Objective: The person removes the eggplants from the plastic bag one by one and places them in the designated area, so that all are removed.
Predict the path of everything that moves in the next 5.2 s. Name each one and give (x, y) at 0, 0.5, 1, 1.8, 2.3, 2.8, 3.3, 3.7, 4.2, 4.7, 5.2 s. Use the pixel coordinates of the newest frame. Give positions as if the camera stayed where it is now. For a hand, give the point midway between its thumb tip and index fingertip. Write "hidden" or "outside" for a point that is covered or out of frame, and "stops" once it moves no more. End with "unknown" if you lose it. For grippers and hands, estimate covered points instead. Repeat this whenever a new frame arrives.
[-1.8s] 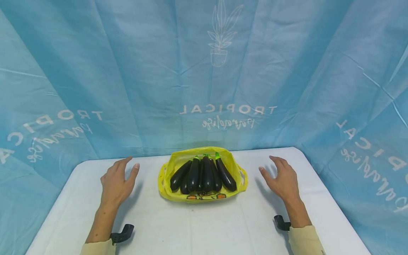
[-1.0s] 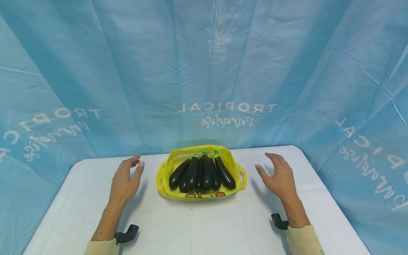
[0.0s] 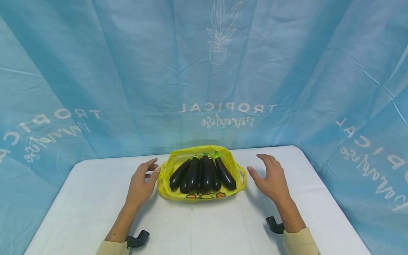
left hand: (154, 163) (160, 163) (167, 163) (164, 165) (165, 165) (165, 167) stops
right hand: (249, 162) (243, 162) (235, 162) (216, 163) (205, 166) (201, 170) (202, 172) (202, 174) (202, 176) (204, 176) (208, 172)

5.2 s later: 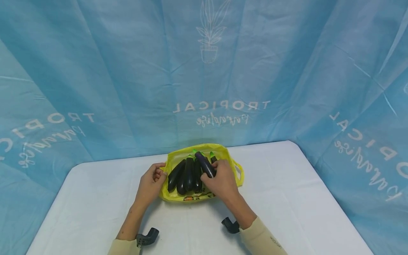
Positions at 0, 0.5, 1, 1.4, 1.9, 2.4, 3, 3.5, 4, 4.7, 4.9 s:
dark purple eggplant: (207, 166) (214, 160) (224, 155) (233, 153) (241, 153) (245, 156) (246, 159) (246, 161) stops
right hand: (204, 170) (213, 165) (223, 160) (231, 157) (239, 156) (243, 159) (245, 162) (244, 164) (245, 163) (243, 155) (241, 154)

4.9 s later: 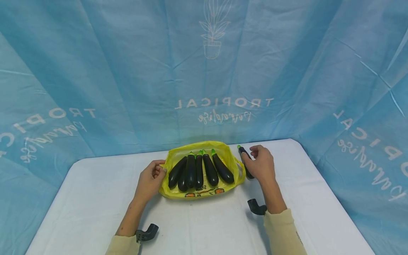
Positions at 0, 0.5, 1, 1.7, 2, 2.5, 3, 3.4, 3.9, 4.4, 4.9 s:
dark purple eggplant: (191, 171) (191, 171) (191, 171) (191, 171) (191, 171) (189, 169) (192, 168) (195, 166) (198, 165) (207, 162) (220, 160)
right hand: (243, 152) (229, 152) (214, 157) (184, 166) (183, 165) (184, 167) (189, 166) (194, 165) (197, 166) (206, 164) (220, 162)

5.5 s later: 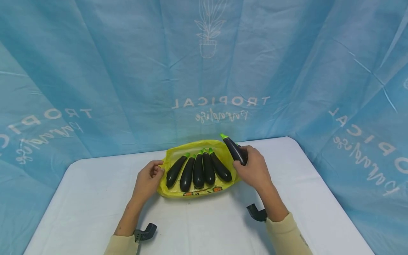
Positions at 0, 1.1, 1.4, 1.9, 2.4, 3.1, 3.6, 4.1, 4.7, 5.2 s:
dark purple eggplant: (235, 151) (251, 149) (253, 152) (254, 153) (254, 155) stops
right hand: (234, 155) (249, 153) (252, 155) (255, 157) (254, 157) (253, 158) (252, 154) (248, 152) (239, 152) (229, 153)

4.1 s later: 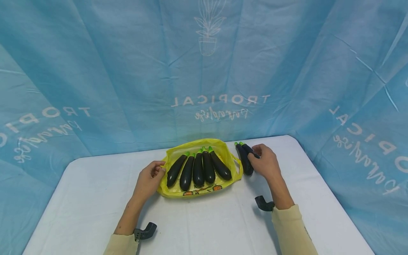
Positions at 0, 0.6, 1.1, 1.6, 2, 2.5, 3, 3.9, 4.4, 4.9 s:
right hand: (247, 151) (239, 150) (229, 151) (218, 158) (212, 162) (213, 164) stops

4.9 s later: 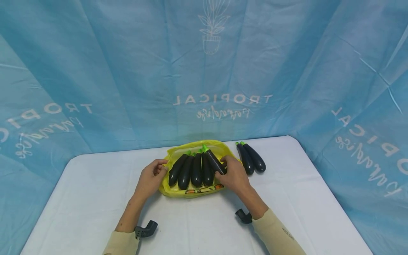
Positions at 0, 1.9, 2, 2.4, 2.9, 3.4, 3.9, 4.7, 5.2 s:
dark purple eggplant: (215, 162) (232, 149) (234, 149) (239, 147) (247, 145) (253, 145) (257, 145) (262, 147) (263, 149)
right hand: (214, 166) (232, 155) (234, 154) (239, 152) (246, 150) (251, 148) (257, 148) (262, 150) (263, 152)

